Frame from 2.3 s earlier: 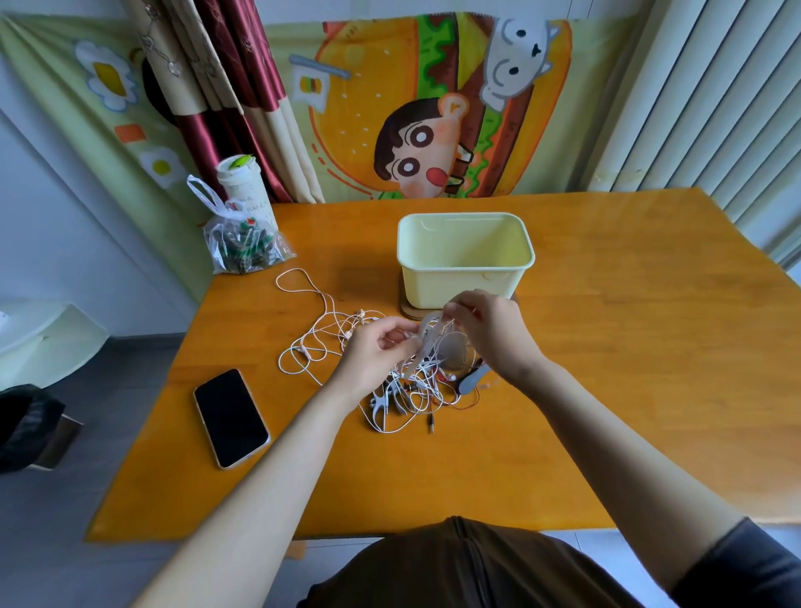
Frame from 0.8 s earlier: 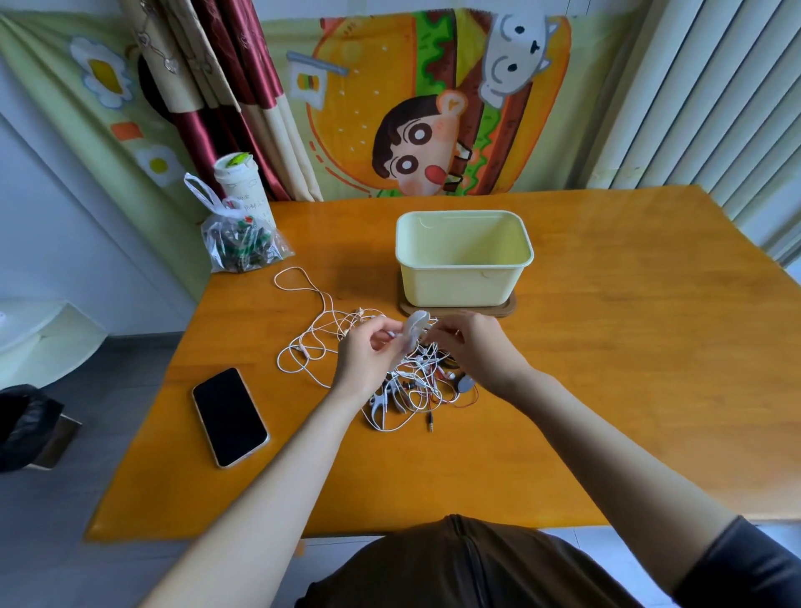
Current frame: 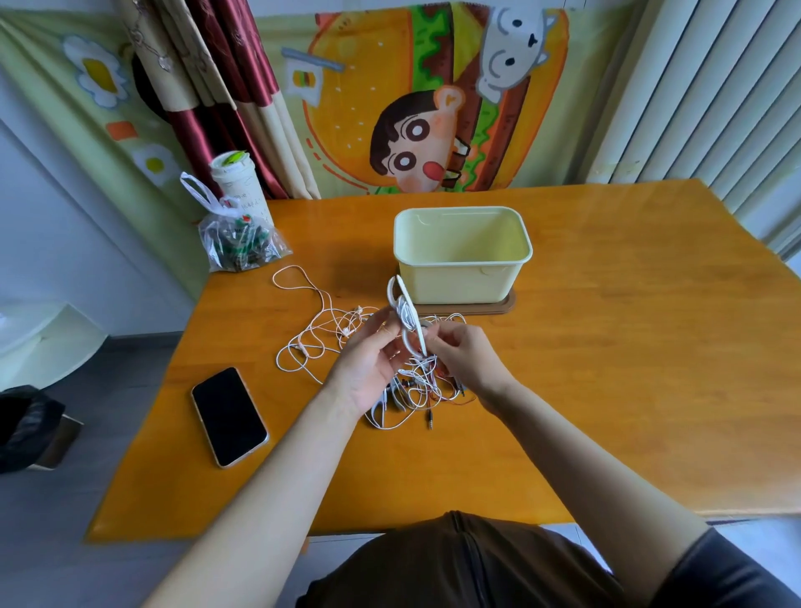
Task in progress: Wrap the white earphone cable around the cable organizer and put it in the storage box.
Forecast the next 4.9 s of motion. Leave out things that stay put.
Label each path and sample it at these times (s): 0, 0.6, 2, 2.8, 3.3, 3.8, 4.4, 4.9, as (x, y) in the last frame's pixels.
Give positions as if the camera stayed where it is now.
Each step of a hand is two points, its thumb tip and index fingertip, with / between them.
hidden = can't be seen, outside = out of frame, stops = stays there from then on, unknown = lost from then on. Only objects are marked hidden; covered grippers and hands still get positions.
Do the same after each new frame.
left hand: (401, 318)/(408, 306) (403, 321)/(399, 312) (430, 323)/(422, 311) (404, 296)/(415, 303) (406, 300)/(403, 309) (409, 303)/(411, 306) stops
right hand: (419, 331)/(418, 355) (423, 334)/(417, 340) (427, 310)/(420, 303) (408, 307)/(420, 295) (408, 303)/(406, 286) (407, 308)/(401, 295) (413, 313)/(406, 300) (415, 314)/(411, 295)

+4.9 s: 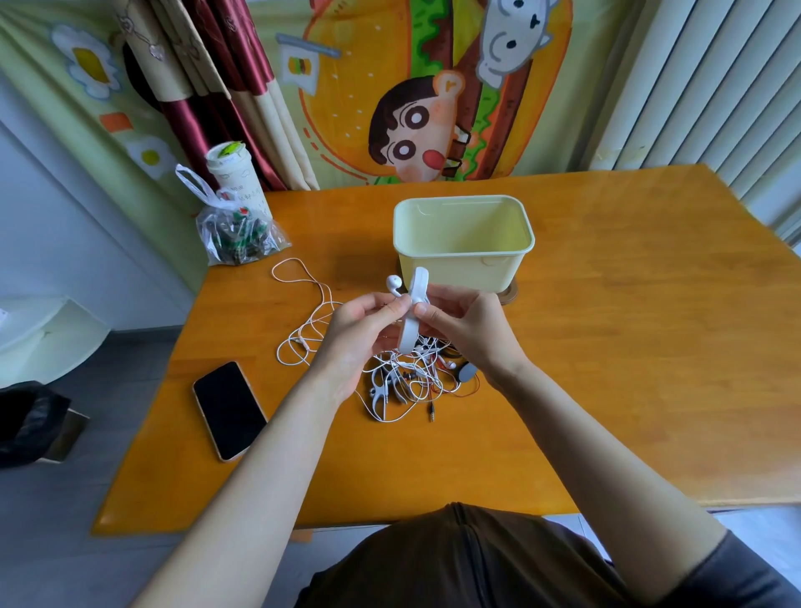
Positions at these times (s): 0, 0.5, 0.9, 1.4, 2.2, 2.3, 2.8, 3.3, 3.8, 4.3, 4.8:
white cable organizer with white earphones: (414, 306) (411, 302) (410, 299) (401, 305) (401, 303) (401, 303) (401, 304) (404, 317) (407, 310) (434, 278) (455, 219)
left hand: (410, 298)/(414, 306) (407, 293)/(412, 303) (402, 292)/(408, 302) (385, 302)/(398, 300) (397, 313)/(405, 305) (405, 306)/(403, 303) (395, 300)/(397, 300) (401, 312)/(405, 309) (400, 302)/(407, 298) (419, 278)/(426, 276) (413, 251)/(411, 243)
right hand: (414, 306)/(411, 287) (405, 304)/(421, 301) (408, 304)/(416, 310) (406, 309)/(413, 313) (404, 310)/(411, 318) (403, 308)/(411, 316) (399, 311)/(408, 302) (404, 322)/(403, 306) (411, 315)/(401, 295) (428, 287)/(429, 274) (456, 226)/(460, 234)

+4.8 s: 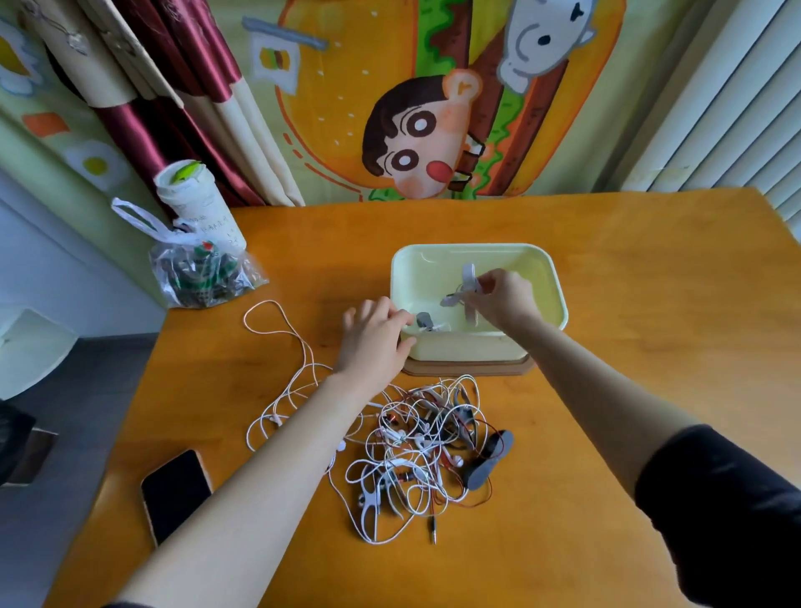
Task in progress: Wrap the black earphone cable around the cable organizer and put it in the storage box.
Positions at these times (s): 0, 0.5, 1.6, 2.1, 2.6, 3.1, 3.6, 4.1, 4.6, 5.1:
white cable organizer with white earphones: (469, 292) (452, 318) (441, 325) hidden hidden hidden hidden hidden hidden hidden
loose white earphone cable: (411, 451) (411, 451) (419, 444) (411, 429) (459, 375) (420, 414) (465, 346) (434, 444) (463, 355) (444, 448)
left hand: (416, 330)/(413, 314) (410, 339)/(409, 335) (395, 446)/(394, 447) (381, 430)/(389, 440) (486, 456)/(500, 436) (418, 376)/(441, 377) (406, 473)/(424, 498) (438, 387)/(434, 414) (383, 445)/(393, 477) (430, 401)/(434, 444)
right hand: (469, 292)/(474, 303) (460, 317)/(468, 320) (451, 421)/(429, 400) (448, 371)/(435, 389) (459, 318)/(431, 348) (409, 472)/(393, 447) (547, 293)/(520, 301) (432, 417)/(426, 408) (581, 306)/(555, 319) (461, 392)/(448, 410)

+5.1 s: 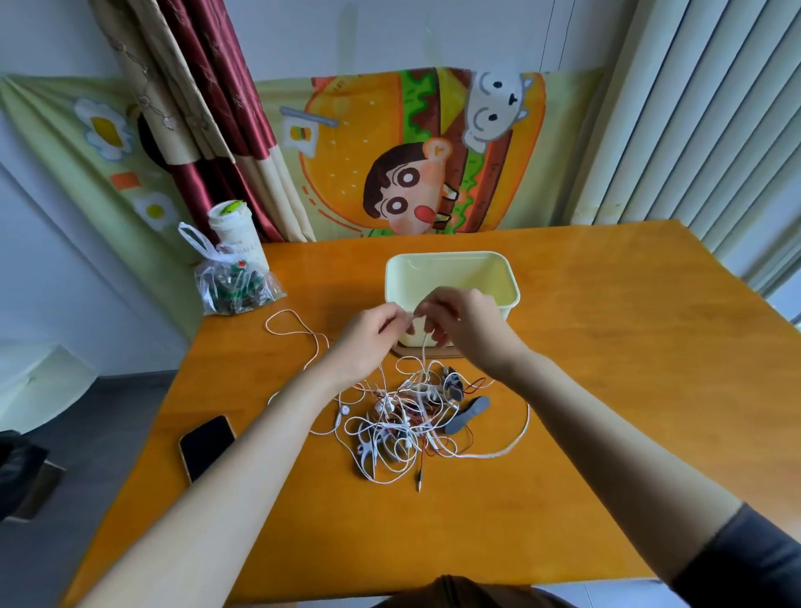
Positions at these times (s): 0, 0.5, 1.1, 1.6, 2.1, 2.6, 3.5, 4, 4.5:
loose white earphone cable: (423, 370) (439, 367) (423, 385) (425, 378) (427, 376) (421, 377) (416, 369) (421, 382) (422, 386)
left hand: (408, 314)/(411, 336) (379, 344)/(392, 358) (400, 352)/(416, 351) (402, 379)/(407, 370) (418, 378)/(414, 354) (409, 409)/(408, 402) (409, 386)/(411, 386) (390, 364)/(401, 375) (414, 367)/(409, 340)
right hand: (427, 302)/(420, 316) (495, 303)/(484, 298) (406, 341)/(414, 360) (428, 317)/(428, 333) (435, 314)/(434, 331) (427, 323)/(425, 340) (430, 322)/(431, 338) (425, 329)/(426, 345) (411, 335)/(414, 351)

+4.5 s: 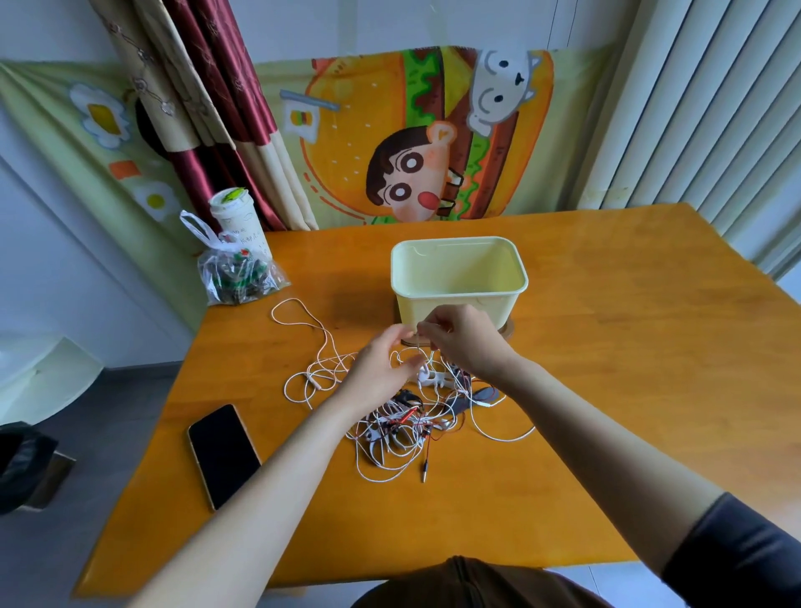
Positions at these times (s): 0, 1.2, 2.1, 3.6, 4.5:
loose white earphone cable: (432, 372) (444, 394) (382, 438) (388, 445) (423, 503)
black cable organizer: hidden hidden hidden (455, 441) (463, 424)
left hand: (423, 353)/(418, 326) (430, 391)/(428, 355) (374, 417)/(386, 390) (383, 435)/(373, 452) (376, 405)/(379, 404)
right hand: (420, 321)/(424, 337) (443, 365)/(452, 385) (386, 408)/(393, 426) (464, 411)/(474, 422) (466, 438)/(479, 421)

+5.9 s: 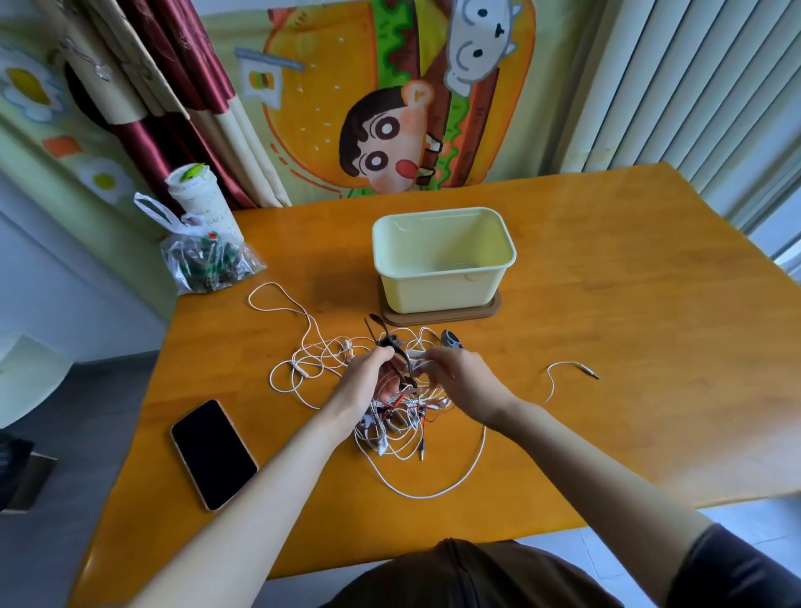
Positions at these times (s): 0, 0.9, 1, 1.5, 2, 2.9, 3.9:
loose white earphone cable: (432, 458) (431, 450) (428, 452) (426, 442) (429, 416) (417, 427) (416, 416)
black cable organizer: (394, 350) (396, 353) (391, 353) (383, 345) (380, 370) (421, 365) (410, 346)
left hand: (389, 347)/(404, 375) (395, 352)/(398, 384) (388, 352)/(389, 387) (384, 344)/(399, 365) (363, 363)/(382, 378) (425, 367)/(438, 367) (420, 359)/(421, 337)
right hand: (425, 359)/(421, 375) (395, 396)/(395, 372) (398, 390)/(396, 386) (404, 374)/(400, 373) (435, 346)/(431, 358) (419, 337)/(421, 346) (417, 338)/(419, 342)

